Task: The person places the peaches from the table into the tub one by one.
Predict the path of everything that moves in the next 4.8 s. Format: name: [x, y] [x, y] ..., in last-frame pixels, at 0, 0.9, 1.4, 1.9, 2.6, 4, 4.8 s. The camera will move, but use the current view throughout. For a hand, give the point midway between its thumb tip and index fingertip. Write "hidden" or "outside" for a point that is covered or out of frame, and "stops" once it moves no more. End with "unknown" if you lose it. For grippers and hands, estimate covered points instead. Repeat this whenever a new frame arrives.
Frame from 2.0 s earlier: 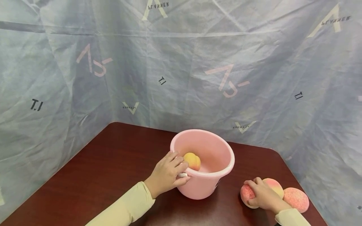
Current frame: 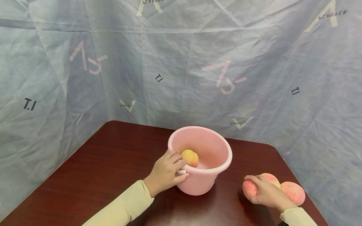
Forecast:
pink speckled peach: [252, 190] [252, 184] [251, 180] [251, 177] [249, 175] [247, 167] [249, 161]
right hand: [247, 190] [250, 184] [248, 179] [249, 177] [247, 175] [245, 167] [247, 162]

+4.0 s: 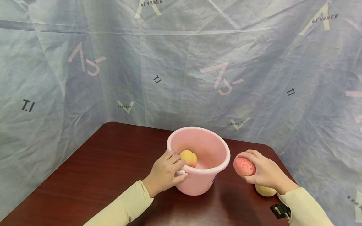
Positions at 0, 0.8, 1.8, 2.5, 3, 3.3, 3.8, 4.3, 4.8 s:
pink speckled peach: [245, 166] [246, 161] [239, 153] [234, 149] [229, 147] [225, 147] [216, 144] [206, 166] hidden
right hand: [243, 167] [244, 162] [236, 153] [230, 150] [226, 148] [222, 148] [215, 144] [216, 145] [221, 148]

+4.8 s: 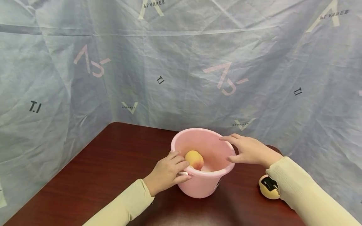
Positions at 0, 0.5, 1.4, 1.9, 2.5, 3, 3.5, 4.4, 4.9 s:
right hand: [224, 149] [230, 150] [246, 156] [254, 162] [265, 170] [262, 176] [263, 182] [265, 181] [266, 183]

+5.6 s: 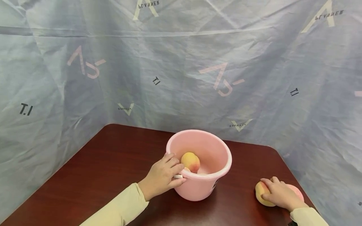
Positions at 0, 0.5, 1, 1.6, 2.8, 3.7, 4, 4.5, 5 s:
yellow peach with pink blush: [266, 193] [265, 199] [265, 207] [264, 206] [255, 181] [252, 174] [251, 172] [248, 168] [245, 157]
right hand: [261, 188] [263, 200] [262, 208] [261, 207] [253, 182] [251, 176] [249, 174] [246, 171] [242, 159]

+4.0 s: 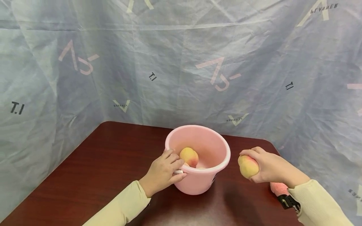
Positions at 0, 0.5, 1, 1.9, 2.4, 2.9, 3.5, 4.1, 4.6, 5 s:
yellow peach with pink blush: [249, 166] [247, 162] [244, 151] [216, 145] [214, 149] [205, 160] stops
right hand: [247, 167] [244, 165] [240, 154] [215, 144] [212, 149] [217, 152] [224, 152] [226, 152] [230, 154] [233, 155]

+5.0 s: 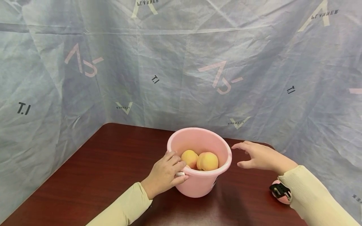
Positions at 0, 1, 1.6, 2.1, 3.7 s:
right hand: [235, 157] [246, 160] [254, 166] [258, 169] unknown

